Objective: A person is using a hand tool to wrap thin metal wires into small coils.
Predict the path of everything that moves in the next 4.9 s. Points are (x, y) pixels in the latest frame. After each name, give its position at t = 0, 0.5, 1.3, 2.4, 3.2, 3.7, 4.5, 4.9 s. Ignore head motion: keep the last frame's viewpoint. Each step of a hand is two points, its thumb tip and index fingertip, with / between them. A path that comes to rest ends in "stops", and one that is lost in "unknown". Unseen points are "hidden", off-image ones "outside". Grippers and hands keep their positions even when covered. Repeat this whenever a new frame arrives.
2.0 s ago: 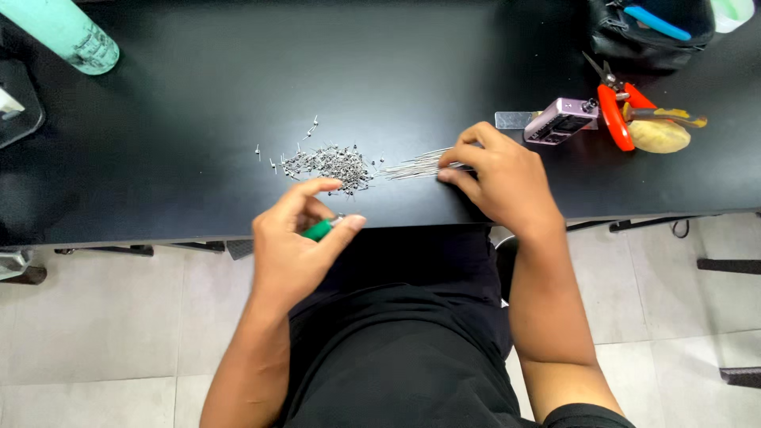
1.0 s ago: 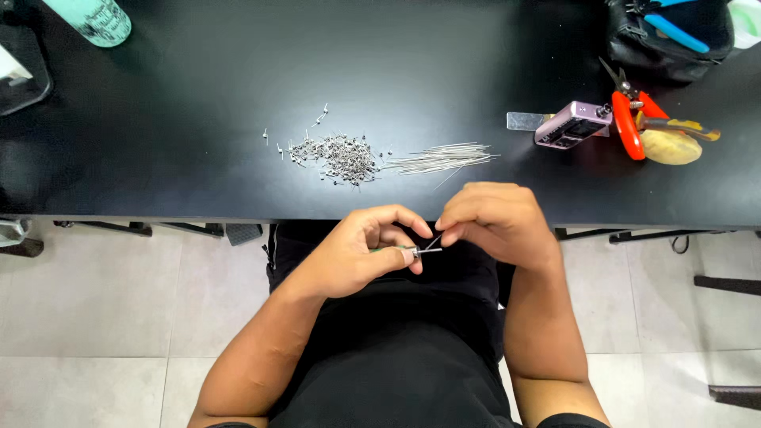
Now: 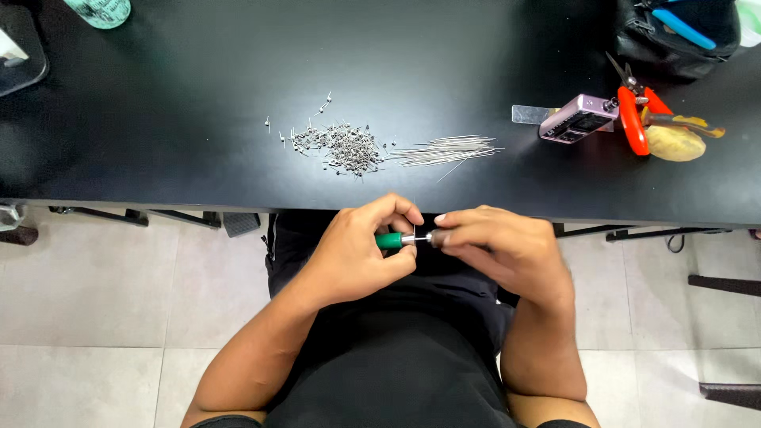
green-handled coiling mandrel: (395, 240) (408, 253) (401, 250) (320, 164) (404, 251) (397, 235) (405, 251) (403, 247)
green-handled winding cap: (441, 239) (443, 253) (438, 248) hidden hidden (460, 232) (441, 248) (440, 245)
thin metal wire: (415, 231) (422, 249) (419, 248) hidden hidden hidden hidden hidden
thin metal wire: hidden hidden hidden hidden (438, 240) (414, 207) (420, 248) (419, 246)
left hand: (409, 250)/(417, 225) (410, 254)/(427, 240) (404, 251)/(423, 237) (351, 158)/(331, 131) (420, 259)/(441, 242) (412, 246)/(418, 223) (406, 248)/(420, 237) (404, 248)/(425, 236)
right hand: (445, 244)/(443, 242) (454, 225)/(455, 273) (444, 226)/(443, 264) (476, 169)/(476, 151) (445, 225)/(448, 226) (453, 239)/(450, 224) (447, 222)/(457, 265) (446, 223)/(457, 268)

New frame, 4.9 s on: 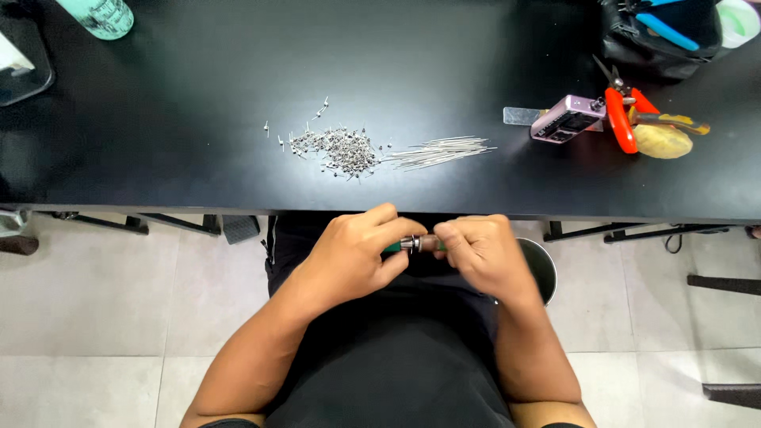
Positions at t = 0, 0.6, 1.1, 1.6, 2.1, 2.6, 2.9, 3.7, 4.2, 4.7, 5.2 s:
green-handled coiling mandrel: (398, 245) (395, 247) (389, 227) (322, 183) (399, 237) (389, 235) (391, 228) (400, 246) (402, 246) (393, 247) (386, 235)
green-handled winding cap: (434, 243) (432, 246) (477, 204) (472, 202) (466, 200) (461, 197) (450, 228) (436, 247) (429, 246) (426, 242) (439, 229)
thin metal wire: (414, 244) (414, 249) (408, 222) hidden hidden hidden hidden hidden hidden hidden hidden
thin metal wire: hidden hidden hidden hidden (429, 232) (425, 207) (409, 217) (416, 236) (413, 246) (408, 247) (404, 230)
left hand: (399, 246)/(419, 234) (401, 249)/(418, 241) (401, 244)/(412, 178) (356, 178)/(347, 154) (412, 242)/(430, 222) (407, 241)/(420, 227) (407, 237)/(411, 217) (411, 263)/(414, 222) (396, 242)/(418, 230) (392, 246)/(404, 243) (395, 255)/(407, 190)
right hand: (440, 220)/(452, 265) (432, 252)/(427, 245) (473, 212)/(464, 187) (459, 151)/(462, 152) (431, 225)/(436, 227) (455, 212)/(442, 181) (444, 234)/(439, 219) (443, 222)/(450, 268) (437, 227)/(435, 264) (430, 240)/(422, 231) (439, 232)/(431, 220)

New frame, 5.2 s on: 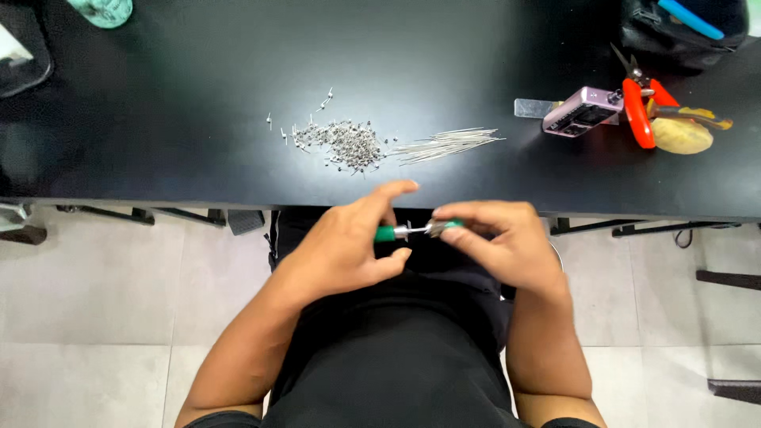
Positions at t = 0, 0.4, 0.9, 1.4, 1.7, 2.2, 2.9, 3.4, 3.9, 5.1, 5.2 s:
green-handled coiling mandrel: (390, 233) (315, 167) (371, 202) (402, 239) (396, 232) (397, 235) (397, 246) (402, 246) (399, 243) (393, 234) (400, 237)
green-handled winding cap: (445, 227) hidden hidden hidden (471, 202) (437, 234) (437, 243) (438, 245) (432, 240) hidden hidden
thin metal wire: hidden hidden hidden (434, 233) (420, 222) (419, 212) (418, 241) (420, 243) (418, 240) hidden hidden
left hand: (400, 254)/(413, 188) (344, 161)/(324, 137) (399, 201)/(404, 177) (421, 247)/(442, 232) (413, 239)/(425, 221) (411, 242)/(419, 225) (403, 245)/(428, 218) (405, 247)/(433, 219) (401, 244)/(430, 198) (420, 239)/(433, 226) (421, 241)/(438, 227)
right hand: (445, 230)/(437, 218) (471, 152)/(470, 140) (460, 138)/(462, 146) (445, 208)/(445, 215) (463, 210)/(452, 180) (446, 242)/(442, 253) (437, 247)/(435, 235) (446, 224)/(441, 259) (434, 224)/(432, 256) (454, 193)/(457, 196) (440, 221)/(445, 216)

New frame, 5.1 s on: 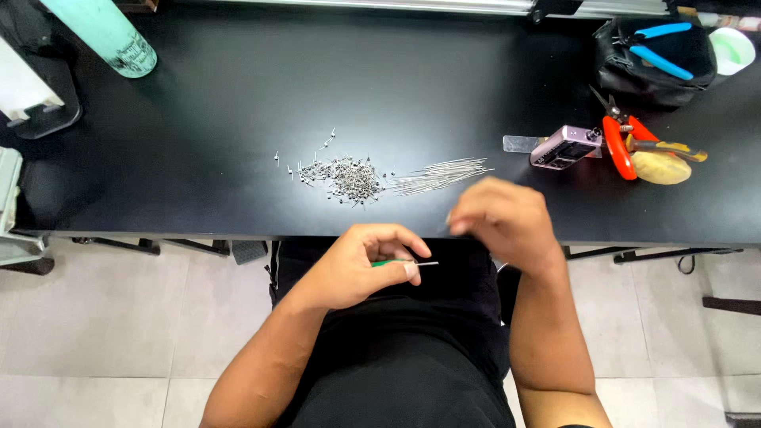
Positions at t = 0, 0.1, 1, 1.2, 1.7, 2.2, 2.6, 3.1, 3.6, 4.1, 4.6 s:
green-handled coiling mandrel: (390, 263) (397, 265) (395, 255) (394, 264) (400, 271) (398, 270) (397, 270) (391, 261) (334, 215) (402, 260) (400, 271)
green-handled winding cap: hidden hidden (455, 254) (437, 262) (435, 270) (431, 266) (429, 265) (435, 257) (446, 251) (458, 244) (471, 236)
thin metal wire: hidden (435, 252) (411, 228) (414, 239) (418, 271) (412, 276) (412, 270) (408, 257) hidden hidden hidden
left hand: (416, 268)/(428, 255) (416, 269)/(432, 256) (413, 263)/(416, 242) (409, 271)/(416, 250) (403, 274)/(416, 261) (400, 270)/(407, 268) (398, 272)/(409, 268) (401, 279)/(414, 215) (365, 202)/(352, 180) (413, 265)/(428, 250) (416, 276)/(431, 267)
right hand: (447, 223)/(450, 227) (434, 250)/(439, 245) (448, 262)/(447, 251) (445, 266)/(440, 272) (438, 247)/(450, 288) (434, 260)/(427, 255) (435, 256)/(426, 254) (435, 263)/(426, 248) (450, 187)/(452, 182) (443, 221)/(449, 235) (441, 245)/(435, 223)

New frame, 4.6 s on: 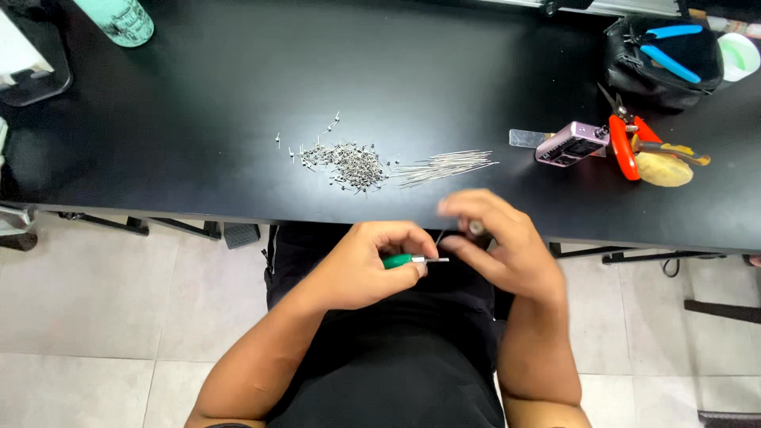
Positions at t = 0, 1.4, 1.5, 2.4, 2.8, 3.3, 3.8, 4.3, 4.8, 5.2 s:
green-handled coiling mandrel: (403, 260) (405, 260) (405, 258) (405, 260) (397, 251) (333, 182) (355, 235) (392, 252) (396, 261) (396, 249)
green-handled winding cap: (477, 228) (435, 261) (441, 258) (437, 262) (464, 243) hidden hidden hidden (475, 220) (454, 249)
thin metal wire: (438, 241) (418, 271) (423, 261) (423, 261) (416, 249) hidden hidden hidden hidden hidden
thin metal wire: hidden hidden hidden hidden hidden hidden hidden (448, 223) (428, 243) (415, 241)
left hand: (419, 266)/(434, 258) (404, 261)/(416, 257) (409, 258)/(436, 233) (406, 262)/(436, 226) (409, 273)/(422, 202) (358, 181)/(344, 151) (381, 233)/(386, 211) (413, 255)/(427, 239) (413, 268)/(430, 250) (411, 265)/(418, 238)
right hand: (446, 236)/(441, 213) (437, 275)/(430, 258) (445, 260)/(438, 250) (440, 242)/(449, 279) (465, 247)/(453, 233) (472, 180)/(471, 166) (458, 172)/(463, 168) (463, 196)/(465, 202) (454, 228)/(449, 210) (450, 255)/(450, 248)

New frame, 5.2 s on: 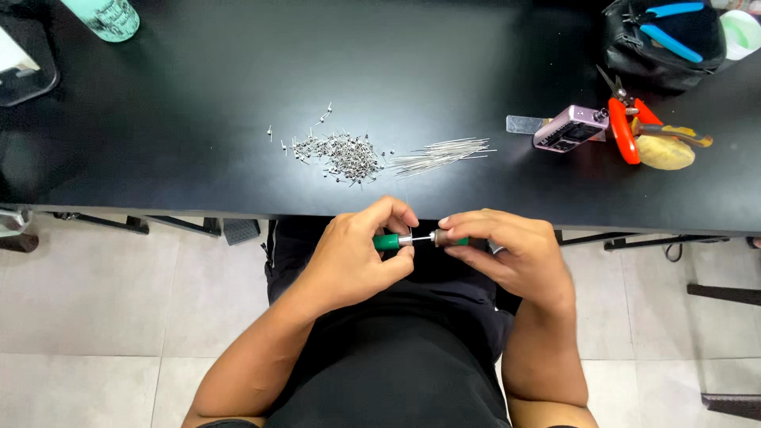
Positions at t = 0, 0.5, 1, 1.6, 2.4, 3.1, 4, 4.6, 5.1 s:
green-handled coiling mandrel: (391, 241) (404, 252) (401, 252) (401, 252) (332, 185) (367, 225) (391, 241) (394, 241) (392, 254)
green-handled winding cap: (449, 239) (439, 251) (433, 250) (438, 249) (503, 173) hidden hidden (461, 225) (431, 256)
thin metal wire: (410, 232) (420, 246) (414, 256) (417, 252) hidden hidden hidden hidden hidden
thin metal wire: hidden hidden hidden hidden hidden hidden hidden (418, 216) (417, 239)
left hand: (406, 257)/(412, 230) (413, 262)/(429, 233) (399, 253)/(417, 244) (401, 255)/(427, 233) (356, 181)/(345, 147) (395, 220)/(397, 200) (410, 243)/(425, 226) (411, 250)/(421, 229) (407, 264)/(416, 247)
right hand: (446, 246)/(445, 238) (452, 227)/(453, 272) (443, 229)/(442, 260) (436, 249)/(431, 244) (477, 175)/(469, 154) (454, 149)/(459, 155) (474, 158)/(474, 168) (458, 236)/(450, 206) (443, 263)/(435, 274)

